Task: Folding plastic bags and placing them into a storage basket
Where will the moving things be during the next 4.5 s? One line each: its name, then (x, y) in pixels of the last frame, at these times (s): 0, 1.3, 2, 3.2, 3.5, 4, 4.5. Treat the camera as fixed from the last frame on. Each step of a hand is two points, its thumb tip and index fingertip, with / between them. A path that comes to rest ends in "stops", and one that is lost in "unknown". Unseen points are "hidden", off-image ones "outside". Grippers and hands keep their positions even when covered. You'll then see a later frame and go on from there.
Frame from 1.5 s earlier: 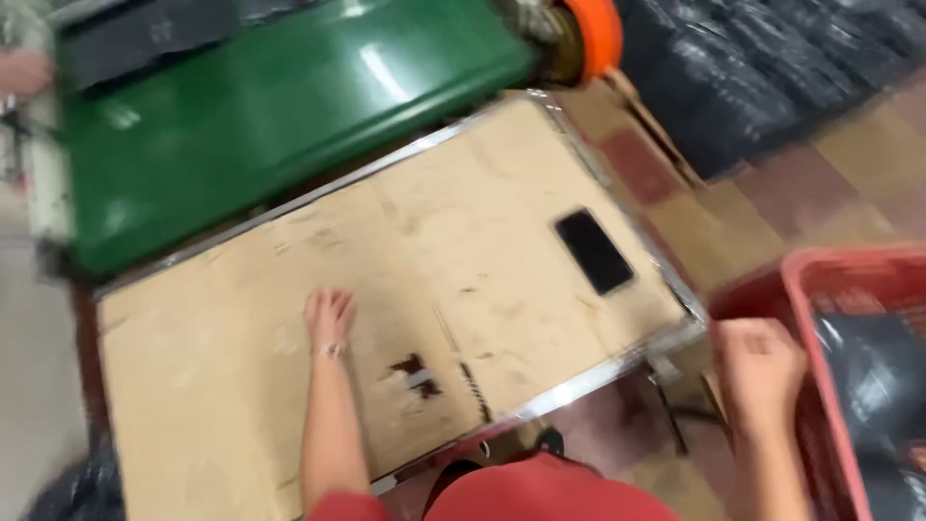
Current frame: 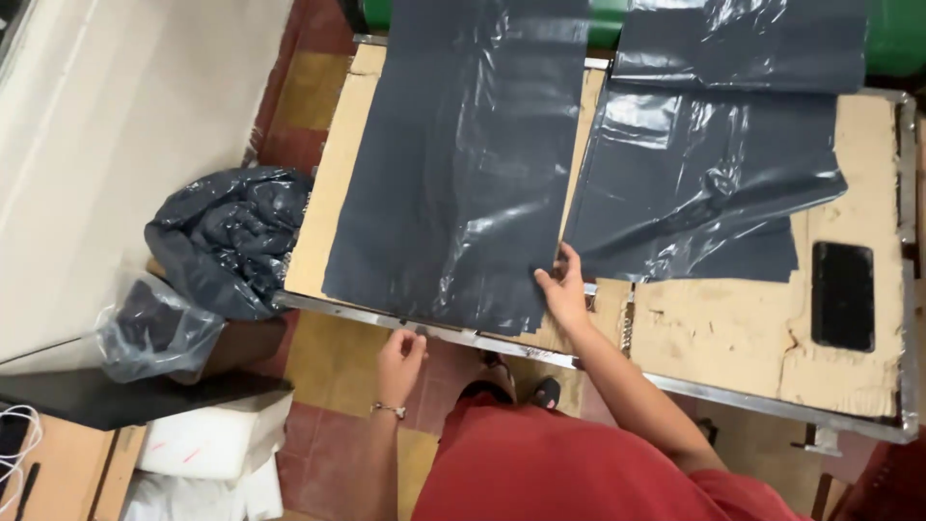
dark gray plastic bag bundle: (463, 152) (276, 223) (476, 175) (461, 163) (458, 200) (461, 208) (462, 220)
left hand: (423, 337)/(420, 341) (229, 369)/(231, 373) (405, 149)/(392, 151) (425, 153)/(441, 149) (346, 160)/(382, 159) (401, 185)/(375, 159) (428, 267)/(425, 214)
right hand: (534, 273)/(561, 242) (572, 407)/(569, 381) (570, 141)/(578, 140) (553, 149)/(557, 116) (536, 249)/(543, 248) (560, 264)/(537, 249) (519, 218)/(550, 182)

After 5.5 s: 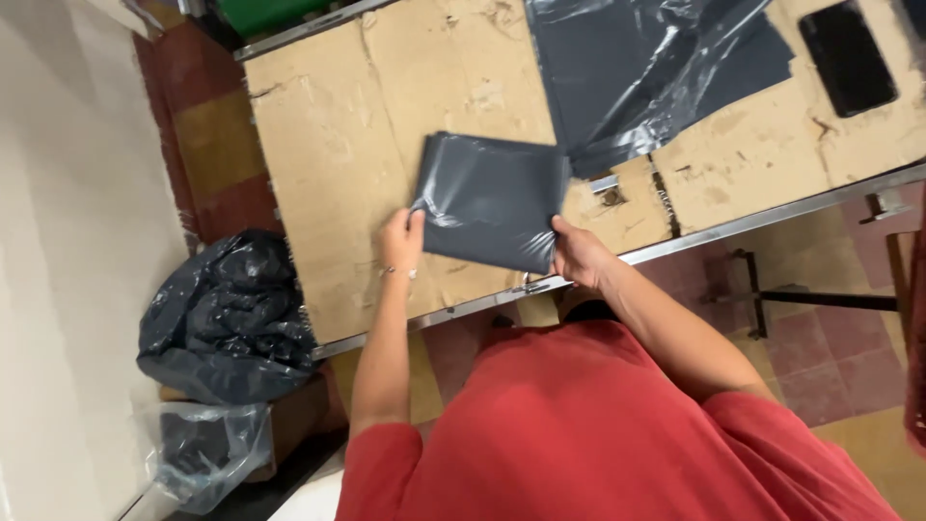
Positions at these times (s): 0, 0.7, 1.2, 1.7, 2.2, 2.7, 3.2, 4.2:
dark gray plastic bag bundle: (492, 200) (415, 234) stops
dark gray plastic bag bundle: (651, 58) (605, 4) (633, 42) (706, 111) (591, 100) (596, 101) (611, 85) (639, 144)
left hand: (420, 211)/(415, 225) (611, 182)/(606, 126) (570, 196)/(591, 177) (668, 297)/(678, 290) (502, 47)/(477, 67) (527, 58)/(484, 25) (612, 83)/(594, 75) (609, 228)/(596, 237)
right hand: (551, 217)/(531, 227) (738, 6)/outside (812, 82)/(792, 55) outside (703, 10)/(707, 5) outside outside (637, 230)/(621, 177)

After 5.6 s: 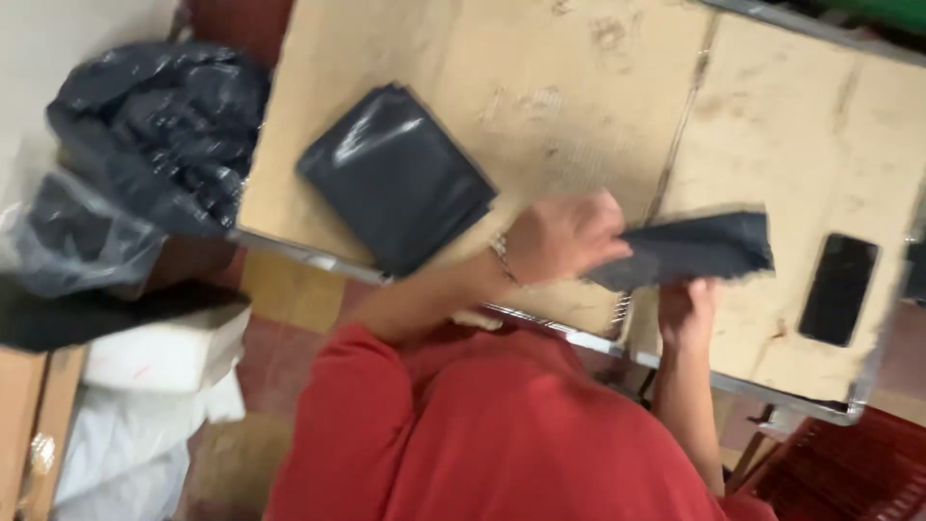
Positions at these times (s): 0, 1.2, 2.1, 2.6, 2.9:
dark gray plastic bag bundle: (680, 249) (406, 187) outside outside (851, 518)
left hand: (635, 251)/(613, 227) (391, 136)/(382, 114) (823, 509)/(851, 506) (868, 519)/(866, 505) (787, 495)/(792, 481)
right hand: (696, 270)/(701, 262) (374, 254)/(394, 202) outside outside (866, 499)/(918, 505)

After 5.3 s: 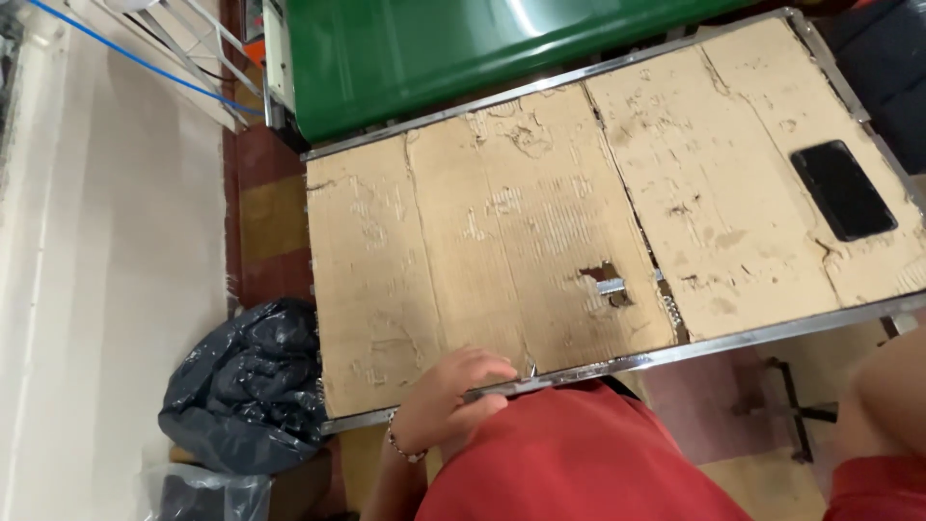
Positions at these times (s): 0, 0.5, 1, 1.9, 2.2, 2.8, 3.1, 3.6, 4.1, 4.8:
dark gray plastic bag bundle: hidden (324, 33) (324, 33) (396, 127) (423, 181) (429, 226) (432, 236) (443, 235) (427, 218) (435, 230)
left hand: (506, 396)/(514, 376) (491, 321)/(500, 308) (500, 290)/(504, 281) (516, 266)/(515, 256) (412, 306)/(435, 292) (389, 355)/(368, 364) (386, 353)/(379, 361) (352, 353)/(343, 349) (392, 371)/(366, 355) (389, 410)/(391, 388)

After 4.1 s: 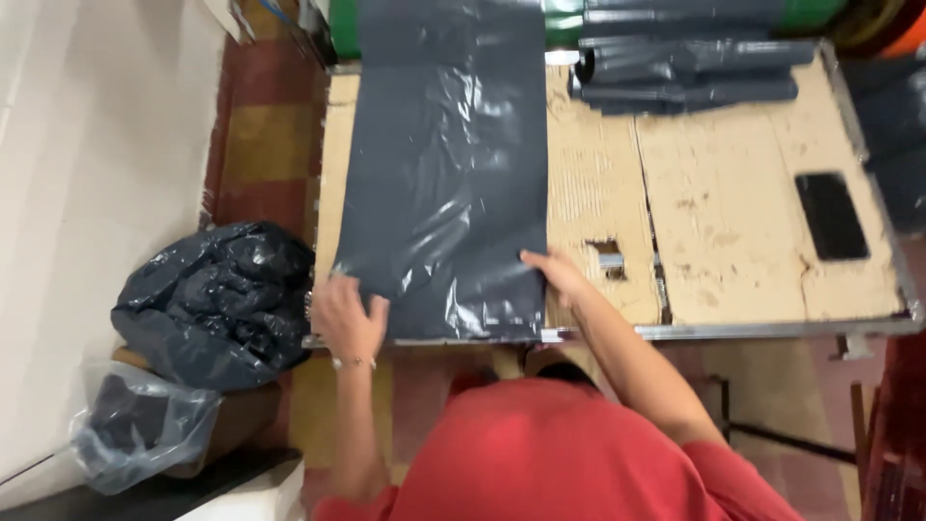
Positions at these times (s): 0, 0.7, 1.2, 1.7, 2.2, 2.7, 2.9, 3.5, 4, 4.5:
dark gray plastic bag bundle: (449, 159) (466, 162) (470, 179) (487, 184) (484, 165) (483, 168) (500, 202) (495, 212) (490, 229) (512, 241)
left hand: (378, 305)/(356, 284) (374, 335)/(382, 314) (384, 224)/(377, 221) (396, 141)/(380, 139) (467, 159)/(449, 132) (494, 188)/(483, 180) (450, 200)/(446, 207) (455, 201)/(434, 177) (456, 312)/(441, 269) (462, 235)/(471, 252)
right hand: (518, 257)/(524, 250) (576, 238)/(571, 218) (651, 214)/(643, 208) (558, 121)/(562, 119) (535, 112)/(557, 104) (524, 90)/(531, 80) (571, 156)/(572, 137) (560, 199)/(546, 182) (530, 243)/(533, 202) (542, 298)/(552, 311)

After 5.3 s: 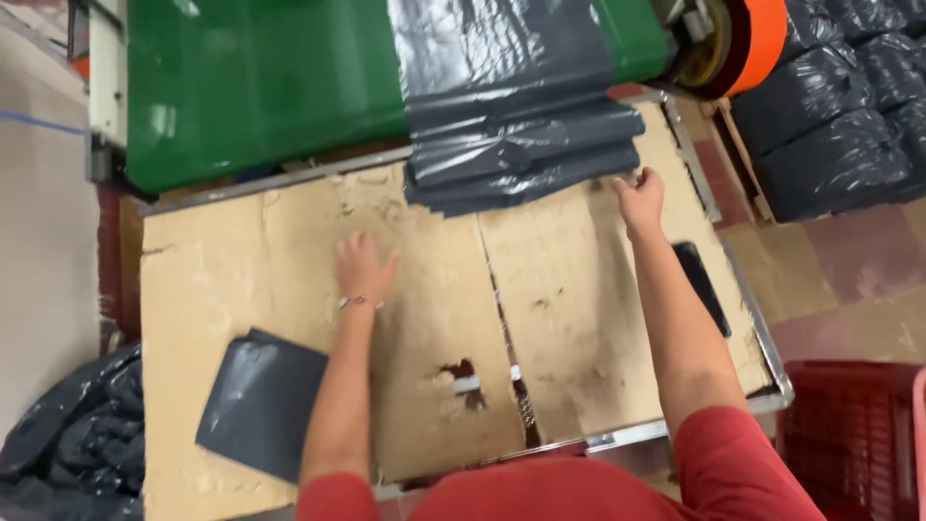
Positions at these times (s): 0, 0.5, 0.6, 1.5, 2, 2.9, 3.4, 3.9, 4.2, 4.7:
dark gray plastic bag bundle: (509, 87) (516, 91) (519, 107) (514, 279) (521, 291) (506, 272) (500, 285) stops
left hand: (394, 253)/(372, 237) (437, 205)/(419, 198) (429, 213)/(407, 208) (407, 378)/(391, 364) (404, 387)/(408, 379) (406, 375)/(400, 373) (487, 436)/(471, 394) (460, 433)/(473, 400) (461, 440)/(469, 400) (478, 441)/(463, 397)
right hand: (612, 181)/(645, 170) (597, 191)/(613, 189) (587, 193)/(597, 192) (620, 364)/(633, 356) (635, 329)/(631, 329) (586, 327)/(584, 321) (565, 333)/(584, 326) (597, 360)/(608, 358) (597, 362)/(613, 365) (598, 372)/(628, 339)

